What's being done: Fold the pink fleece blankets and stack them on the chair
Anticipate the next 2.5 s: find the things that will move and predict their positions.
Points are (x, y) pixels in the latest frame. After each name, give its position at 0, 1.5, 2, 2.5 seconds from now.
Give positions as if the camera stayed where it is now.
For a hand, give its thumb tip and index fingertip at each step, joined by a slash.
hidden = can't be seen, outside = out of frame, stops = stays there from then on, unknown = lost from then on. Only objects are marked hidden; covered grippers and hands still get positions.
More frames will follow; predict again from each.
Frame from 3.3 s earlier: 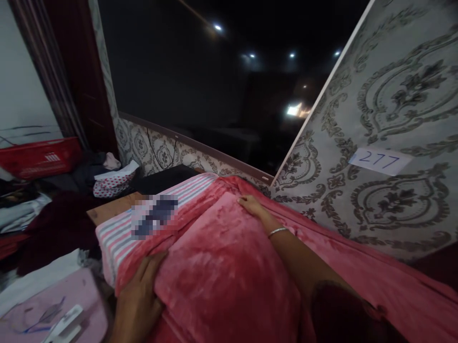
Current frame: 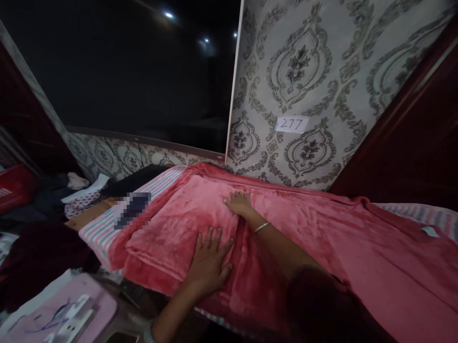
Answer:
pink fleece blanket: (229, 240) (232, 238) (241, 240) (279, 245)
left hand: (226, 265)/(232, 241) (142, 230)/(138, 223) (159, 228)/(154, 223) (309, 297)/(318, 298)
right hand: (223, 200)/(229, 194) (220, 229)/(222, 210) (218, 244)/(223, 221) (325, 231)/(294, 220)

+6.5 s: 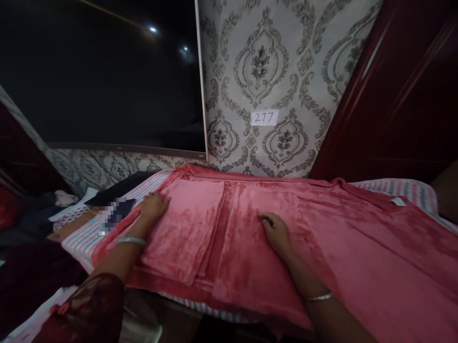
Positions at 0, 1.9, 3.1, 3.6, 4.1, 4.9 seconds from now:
pink fleece blanket: (225, 238) (221, 228) (225, 229) (227, 231) (229, 228) (230, 229)
left hand: (169, 197)/(159, 196) (247, 209)/(243, 206) (247, 221)/(245, 212) (245, 193)/(238, 183) unknown
right hand: (265, 221)/(257, 217) (315, 225)/(309, 228) (325, 279)/(326, 268) (307, 210)/(304, 219) (302, 205)/(303, 211) (295, 193)/(295, 200)

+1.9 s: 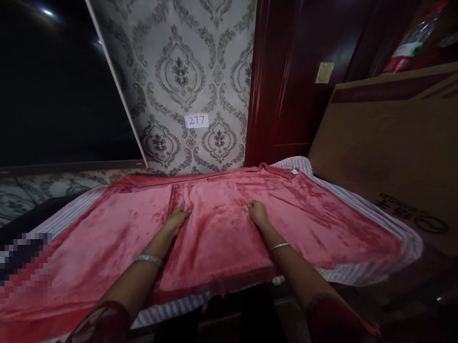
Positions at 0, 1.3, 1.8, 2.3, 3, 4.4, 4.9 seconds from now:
pink fleece blanket: (172, 233) (173, 233) (179, 235) (182, 231) (183, 232) (180, 237) (175, 234)
left hand: (195, 208)/(192, 206) (194, 218)/(193, 211) (192, 194)/(185, 187) unknown
right hand: (248, 204)/(245, 208) (255, 241)/(257, 234) (242, 195)/(241, 202) (239, 192)/(241, 196) (234, 184)/(236, 189) (241, 195)/(240, 189) (247, 212)/(252, 221)

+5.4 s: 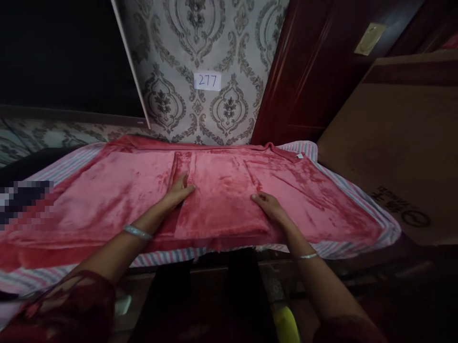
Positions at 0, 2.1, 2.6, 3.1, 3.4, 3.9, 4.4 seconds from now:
pink fleece blanket: (173, 196) (169, 202) (79, 191) (107, 212) (119, 212) (109, 207) (118, 204)

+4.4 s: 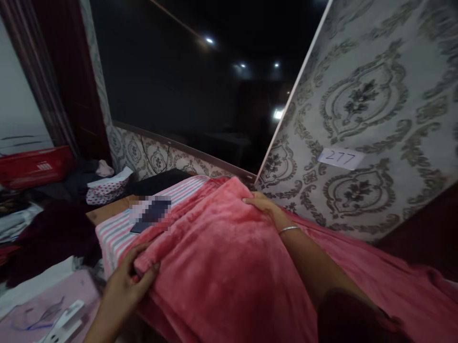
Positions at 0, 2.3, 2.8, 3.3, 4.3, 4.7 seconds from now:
pink fleece blanket: (218, 257) (360, 341) (325, 316) (322, 303) (359, 334) (357, 335)
left hand: (158, 259)/(151, 246) (260, 294)/(247, 291) (274, 247)/(273, 238) (281, 247)/(279, 226) (274, 290)/(256, 268) (274, 299)/(252, 285)
right hand: (241, 201)/(241, 201) outside outside/(434, 334) (436, 325)/(432, 302) outside outside

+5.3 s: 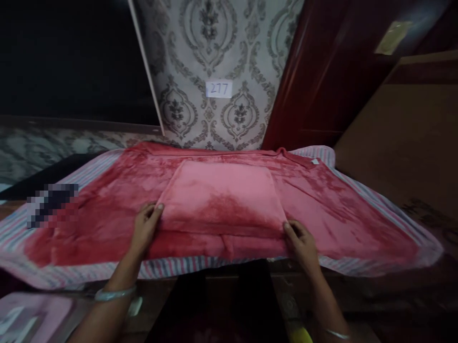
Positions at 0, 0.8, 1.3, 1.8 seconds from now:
right hand: (284, 223)/(283, 229) (288, 233)/(286, 227) (282, 221)/(282, 228) (294, 222)/(286, 235)

